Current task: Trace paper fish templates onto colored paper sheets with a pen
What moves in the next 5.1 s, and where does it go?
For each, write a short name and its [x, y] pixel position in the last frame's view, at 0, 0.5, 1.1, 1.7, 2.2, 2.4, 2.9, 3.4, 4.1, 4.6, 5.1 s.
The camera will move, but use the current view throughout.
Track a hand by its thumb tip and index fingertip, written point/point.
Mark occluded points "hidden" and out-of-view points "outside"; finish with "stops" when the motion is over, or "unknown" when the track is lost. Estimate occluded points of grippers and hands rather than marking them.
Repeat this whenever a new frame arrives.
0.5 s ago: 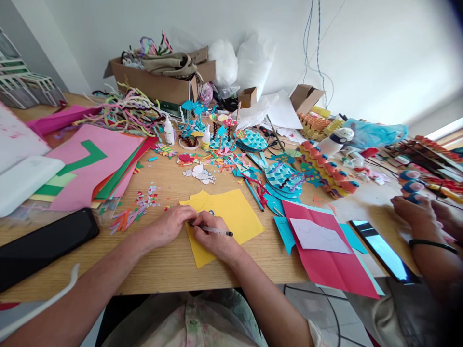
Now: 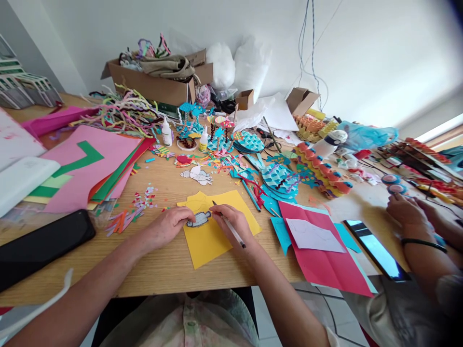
pen with black cap: [229, 225] [218, 225] [231, 218] [237, 217] [231, 228] [220, 230] [214, 233] [213, 233] [218, 237] [213, 233] [218, 237]
small gray paper fish template: [199, 219] [200, 217] [203, 203] [206, 175] [201, 175] stops
left hand: [189, 219]/[196, 224] [187, 224]/[197, 214] [190, 202]/[197, 201] [195, 183]/[203, 182] [182, 246]/[198, 242] [184, 249]/[197, 242] stops
right hand: [214, 216]/[209, 212] [210, 221]/[205, 212] [220, 208]/[218, 202] [225, 204]/[220, 203] [214, 223]/[213, 226] [205, 225]/[204, 227] [202, 227]/[198, 226] [201, 227]/[197, 226] [205, 231]/[203, 234] [200, 228]/[197, 227] [206, 232]/[203, 234]

